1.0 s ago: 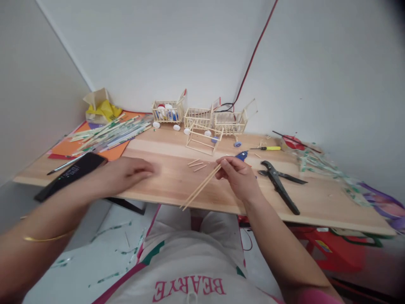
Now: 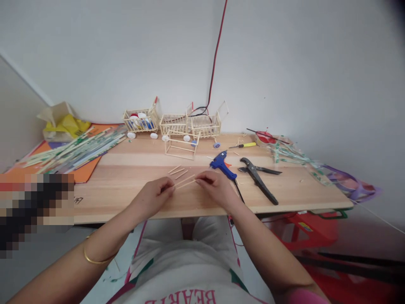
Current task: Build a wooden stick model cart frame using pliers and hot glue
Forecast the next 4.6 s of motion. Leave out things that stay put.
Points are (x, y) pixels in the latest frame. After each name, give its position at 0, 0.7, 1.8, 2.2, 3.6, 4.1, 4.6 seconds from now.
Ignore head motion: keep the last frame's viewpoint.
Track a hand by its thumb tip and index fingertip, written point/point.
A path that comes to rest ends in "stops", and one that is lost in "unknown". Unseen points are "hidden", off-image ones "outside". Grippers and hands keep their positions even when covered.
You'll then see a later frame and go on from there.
black cutting pliers: (256, 176) (256, 176) (256, 176) (256, 176) (256, 176) (256, 173) (235, 198)
long wooden stick: (173, 186) (156, 181) (130, 174) stops
wooden stick: (177, 188) (172, 184) (164, 186) (166, 165) (185, 162) (190, 162) (215, 174)
short wooden stick piece: (181, 175) (179, 177) (183, 183) (184, 186) (190, 193) (192, 196) (208, 212)
left hand: (173, 188)/(172, 193) (165, 186)/(168, 189) (151, 178)/(153, 177) (184, 186)/(184, 186) (193, 187)/(190, 195) (198, 189)/(195, 194) (212, 207)/(211, 217)
right hand: (198, 180)/(195, 181) (190, 172)/(186, 171) (197, 183)/(196, 184) (187, 193)/(191, 196) (246, 184)/(249, 175) (263, 185)/(265, 175) (245, 216)/(234, 193)

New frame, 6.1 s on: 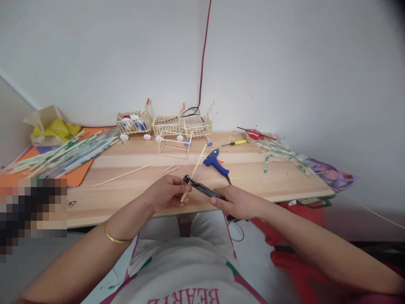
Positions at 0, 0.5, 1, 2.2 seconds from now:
black cutting pliers: (206, 190) (203, 190) (198, 188) (198, 183)
left hand: (194, 189)/(191, 192) (190, 189)/(187, 191) (188, 186)/(184, 189) (188, 184)/(183, 184)
right hand: (210, 201)/(215, 207) (204, 200)/(211, 205) (197, 194)/(213, 206) (195, 188)/(209, 204)

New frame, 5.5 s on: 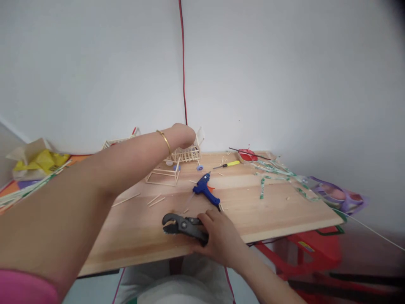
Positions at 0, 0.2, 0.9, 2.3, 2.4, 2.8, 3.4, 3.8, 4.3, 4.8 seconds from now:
black cutting pliers: (189, 226) (223, 199) (230, 199) stops
wooden stick: hidden hidden (183, 204) (179, 200) (178, 203) (177, 206) (169, 202) (172, 200) (180, 210) (181, 212)
short wooden stick piece: hidden hidden (166, 214) (170, 219) (170, 222) (172, 225) (170, 220) (171, 220) (172, 225) (174, 230)
right hand: (195, 247)/(201, 224) (220, 215)/(227, 198) (177, 211)/(178, 212) (176, 201)/(180, 205) (174, 202)/(180, 208) (174, 205)/(180, 213) (175, 228)/(173, 218) (172, 232)/(176, 221) (174, 220)/(179, 225) (176, 220)/(181, 226)

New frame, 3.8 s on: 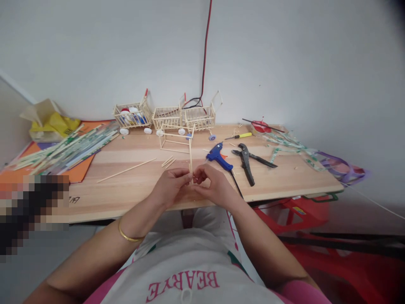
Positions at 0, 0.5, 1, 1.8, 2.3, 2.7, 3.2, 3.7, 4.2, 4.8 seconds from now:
black cutting pliers: (247, 160) (247, 160) (247, 160) (247, 160) (249, 158) (239, 163) (216, 182) (212, 181) (211, 183) (204, 181)
wooden stick: (191, 160) (199, 169) (202, 169) (193, 166) (188, 163) (189, 161) (195, 161) (197, 164) (199, 166) (196, 164)
short wooden stick piece: (191, 177) (193, 180) (196, 184) (189, 180) (185, 179) (186, 177) hidden hidden hidden hidden
left hand: (196, 176)/(196, 179) (197, 182)/(200, 183) (202, 181)/(204, 184) (195, 177)/(195, 180) (189, 176)/(190, 179) (190, 174)/(191, 176) (192, 175)/(195, 178) (188, 178)/(195, 180) (188, 178)/(194, 181) (186, 178)/(189, 183)
right hand: (193, 186)/(195, 178) (195, 176)/(199, 180) (197, 176)/(201, 181) (238, 167)/(254, 152) (250, 168)/(258, 162) (240, 178)/(239, 168) (224, 198)/(218, 176) (222, 198)/(217, 178) (219, 198)/(215, 182) (207, 195)/(215, 190)

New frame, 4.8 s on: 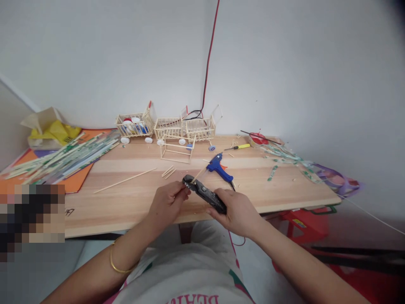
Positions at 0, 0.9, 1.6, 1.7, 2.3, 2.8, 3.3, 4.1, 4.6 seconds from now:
black cutting pliers: (206, 194) (201, 191) (202, 190) (204, 188) (246, 170) (248, 170) (243, 170) stops
wooden stick: (197, 176) (193, 174) (210, 154) (210, 154) (210, 154) (210, 154) (205, 150) (190, 178) (187, 178)
short wooden stick piece: hidden hidden hidden hidden (177, 175) (187, 175) (184, 173) (189, 183) hidden
left hand: (187, 190)/(190, 196) (186, 186)/(188, 193) (181, 185)/(181, 191) (178, 183)/(177, 189) (182, 172)/(177, 173) (190, 173)/(189, 174) (187, 171)/(186, 175) (194, 180)/(197, 179) (192, 177)/(192, 177)
right hand: (209, 208)/(216, 202) (204, 202)/(211, 204) (203, 200)/(212, 205) (204, 199)/(213, 203) (241, 181)/(249, 177) (234, 169)/(245, 158) (211, 153)/(214, 154) (195, 175)/(190, 172) (192, 187)/(186, 172)

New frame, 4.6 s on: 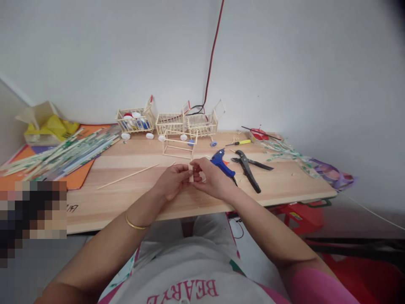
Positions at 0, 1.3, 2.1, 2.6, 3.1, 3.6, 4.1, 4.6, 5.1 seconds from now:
black cutting pliers: (247, 167) (247, 167) (247, 167) (247, 167) (247, 167) (247, 167) (249, 168) (248, 167) (210, 178)
left hand: (196, 172)/(196, 172) (196, 174)/(201, 175) (193, 177)/(193, 182) (193, 180)/(194, 184) (198, 178)/(199, 184) (199, 179)/(199, 188) (195, 174)/(195, 181) (190, 171)/(193, 175) (189, 173)/(193, 171)
right hand: (196, 182)/(190, 167) (193, 173)/(193, 168) (192, 177)/(192, 177) (192, 179)/(192, 179) (194, 175)/(196, 176) (195, 177)/(197, 176) (247, 179)/(256, 160) (244, 182)/(245, 170) (216, 199)/(211, 178)

